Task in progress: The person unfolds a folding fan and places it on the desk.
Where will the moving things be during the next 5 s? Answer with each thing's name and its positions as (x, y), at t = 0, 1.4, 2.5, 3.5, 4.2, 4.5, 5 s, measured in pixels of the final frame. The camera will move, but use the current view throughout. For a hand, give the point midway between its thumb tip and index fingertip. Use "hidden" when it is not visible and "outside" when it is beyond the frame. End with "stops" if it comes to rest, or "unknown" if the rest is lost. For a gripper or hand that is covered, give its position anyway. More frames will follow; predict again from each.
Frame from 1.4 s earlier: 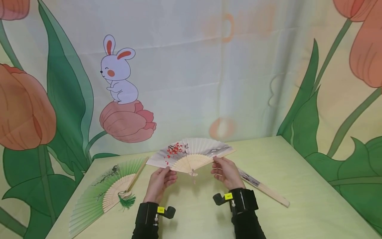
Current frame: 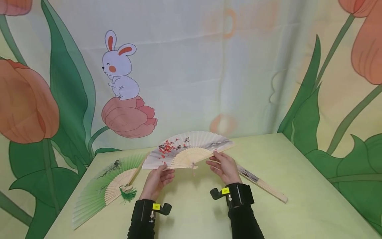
white folding fan with red blossoms: (188, 149) (163, 175) (160, 174) stops
folding fan with birds and flowers: (261, 183) (261, 183) (261, 183) (261, 183) (258, 185) (256, 184) (245, 180)
left hand: (168, 163) (154, 196) (195, 181) (244, 168) (251, 178) (250, 179) (240, 164)
right hand: (213, 152) (188, 159) (212, 158) (255, 179) (262, 189) (255, 189) (244, 186)

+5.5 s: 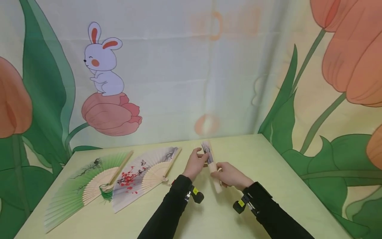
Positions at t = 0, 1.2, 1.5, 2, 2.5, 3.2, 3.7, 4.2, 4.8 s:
folding fan with birds and flowers: (212, 165) (175, 160) (177, 159) (179, 159) (180, 157) (180, 154) stops
left hand: (204, 149) (174, 154) (176, 154) (177, 156) (178, 156) (177, 157) (176, 157) stops
right hand: (211, 172) (175, 160) (178, 160) (180, 161) (182, 161) (184, 159) (186, 158) (188, 155) (189, 155)

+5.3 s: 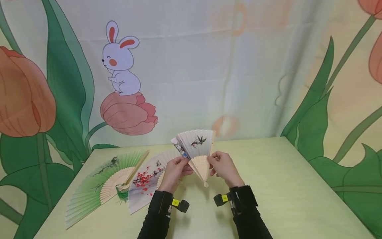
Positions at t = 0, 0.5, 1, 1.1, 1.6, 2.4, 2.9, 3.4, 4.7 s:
folding fan with birds and flowers: (197, 153) (198, 152) (199, 152) (199, 151) (200, 151) (200, 148) (200, 147) (200, 146) (200, 140)
left hand: (189, 158) (190, 158) (190, 157) (190, 157) (190, 158) (189, 157) (186, 157) (184, 156) (180, 154)
right hand: (207, 158) (209, 156) (210, 155) (210, 155) (211, 155) (216, 152) (216, 152) (217, 153) (219, 150)

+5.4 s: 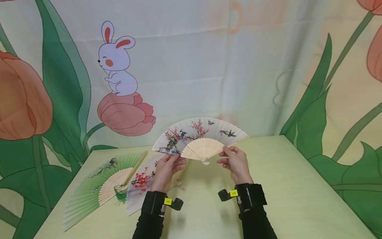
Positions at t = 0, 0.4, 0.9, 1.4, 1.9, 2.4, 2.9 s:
folding fan with birds and flowers: (201, 137) (203, 136) (205, 136) (216, 146) (223, 155) (223, 163) (223, 166)
left hand: (179, 153) (181, 154) (184, 155) (198, 162) (213, 174) (217, 183) (219, 186)
right hand: (223, 147) (226, 146) (229, 146) (241, 149) (248, 150) (245, 154) (243, 155)

